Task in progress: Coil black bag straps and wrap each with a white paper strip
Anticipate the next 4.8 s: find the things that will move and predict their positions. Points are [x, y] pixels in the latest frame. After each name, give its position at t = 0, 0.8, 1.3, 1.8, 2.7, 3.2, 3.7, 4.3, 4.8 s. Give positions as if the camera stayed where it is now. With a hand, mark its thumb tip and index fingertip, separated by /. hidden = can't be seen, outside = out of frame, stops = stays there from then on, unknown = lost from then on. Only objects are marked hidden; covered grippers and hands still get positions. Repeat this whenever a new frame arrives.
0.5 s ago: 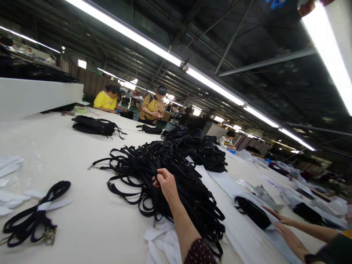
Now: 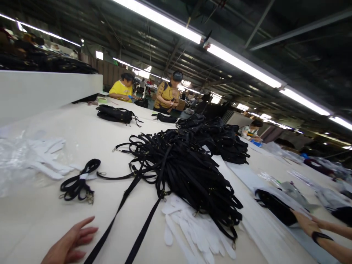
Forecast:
black bag strap with metal clasps: [156, 176] [121, 203] [143, 252] [93, 231] [82, 252] [130, 253] [106, 263] [110, 257] [134, 247]
left hand: [91, 231]/[95, 216] [120, 204]/[126, 190] [127, 256]/[132, 241] unknown

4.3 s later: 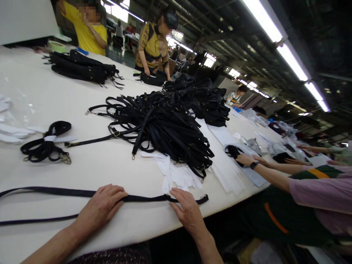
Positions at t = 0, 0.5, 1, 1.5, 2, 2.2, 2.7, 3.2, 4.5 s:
black bag strap with metal clasps: [99, 197] [122, 188] [110, 190] [107, 193] [106, 194] [105, 195] [108, 195] [108, 200] [91, 191]
left hand: [121, 201]/[127, 194] [92, 192]/[101, 187] [43, 205]/[53, 191] [24, 211]/[38, 207] outside/[5, 206] outside outside unknown
right hand: [173, 200]/[169, 191] [157, 184]/[156, 181] [133, 186]/[130, 184] [139, 185]/[136, 183] [142, 185]/[138, 183] [142, 186]/[138, 183] [142, 185]/[138, 184] [142, 190]/[136, 189] [168, 192]/[158, 195]

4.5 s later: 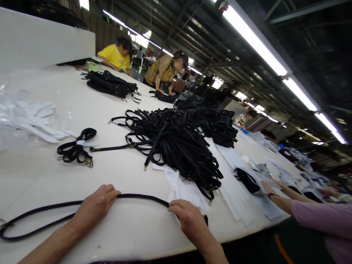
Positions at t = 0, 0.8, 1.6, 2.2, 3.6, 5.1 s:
black bag strap with metal clasps: [110, 197] [114, 196] [107, 195] [101, 200] [100, 199] [108, 209]
left hand: [117, 195]/[122, 194] [117, 194]/[121, 194] [116, 195]/[116, 190] [80, 208]/[82, 211] [89, 200]/[98, 193] [97, 213]/[100, 216]
right hand: [180, 210]/[170, 212] [173, 213]/[170, 219] [122, 192]/[122, 195] [124, 200]/[125, 198] [137, 193]/[130, 192] [120, 206]/[118, 200]

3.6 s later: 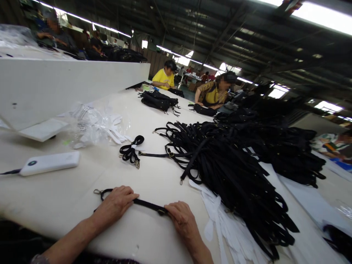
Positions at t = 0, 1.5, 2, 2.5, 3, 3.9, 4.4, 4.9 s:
black bag strap with metal clasps: [140, 202] [146, 215] [132, 213] [139, 212] [142, 212] hidden hidden [146, 216]
white paper strip: hidden hidden hidden hidden hidden [215, 238] [212, 237] [196, 240]
left hand: [133, 200]/[139, 196] [137, 216]/[139, 219] [126, 191]/[133, 180] [134, 216]/[143, 206] [135, 217]/[144, 207] unknown
right hand: [171, 209]/[165, 206] [155, 217]/[154, 210] [144, 214]/[142, 210] [148, 216]/[145, 211] [152, 219]/[151, 216] [177, 231]/[176, 224] [224, 239]/[223, 240] [202, 226]/[195, 227]

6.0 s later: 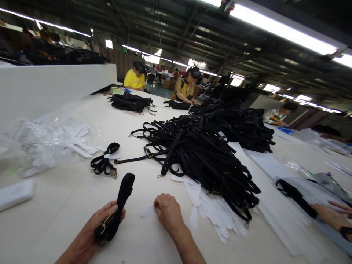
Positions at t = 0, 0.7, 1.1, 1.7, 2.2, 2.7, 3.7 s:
black bag strap with metal clasps: [117, 209] [128, 214] [128, 214] [123, 213] [122, 214] [122, 216] [120, 217]
white paper strip: [150, 210] [140, 225] [131, 228] [128, 210] [126, 212] stops
left hand: [120, 205]/[123, 204] [126, 212]/[130, 207] [121, 218]/[127, 209] [118, 216]/[124, 203] [119, 217]/[123, 202] [119, 217]/[122, 205] [119, 217]/[121, 208]
right hand: [160, 206]/[156, 206] [134, 217]/[138, 204] [138, 227]/[130, 226] [129, 211]/[126, 209] [128, 210]/[126, 213] [128, 209]/[126, 211] [129, 207]/[122, 200]

